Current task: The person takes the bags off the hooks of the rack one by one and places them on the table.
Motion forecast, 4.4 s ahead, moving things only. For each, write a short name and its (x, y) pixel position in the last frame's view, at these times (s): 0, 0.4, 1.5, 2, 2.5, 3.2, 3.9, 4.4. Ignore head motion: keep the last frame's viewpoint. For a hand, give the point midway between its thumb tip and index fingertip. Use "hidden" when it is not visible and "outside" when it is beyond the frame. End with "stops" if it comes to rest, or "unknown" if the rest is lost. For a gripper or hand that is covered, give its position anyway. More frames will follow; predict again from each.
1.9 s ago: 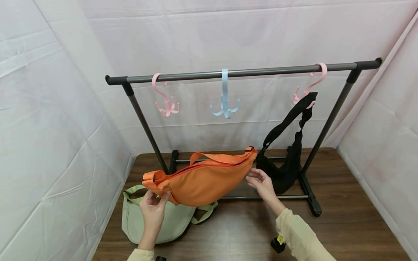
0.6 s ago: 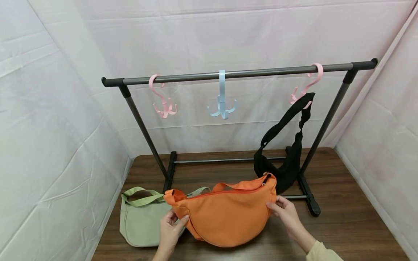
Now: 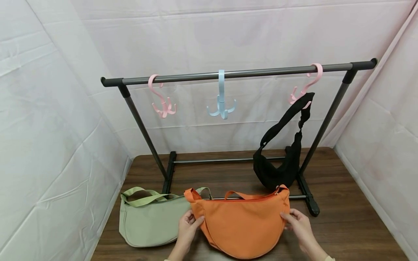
left hand: (200, 209) (203, 206) (204, 205) (202, 210) (211, 180) (267, 137) (304, 92) (310, 85)
right hand: (273, 208) (272, 205) (273, 203) (281, 200) (289, 184) (295, 166) stops

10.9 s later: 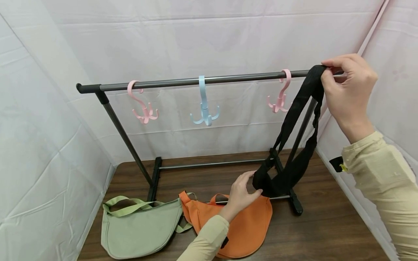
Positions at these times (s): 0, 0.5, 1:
left hand: (254, 178) (249, 181) (244, 181)
right hand: (317, 67) (318, 71) (314, 85)

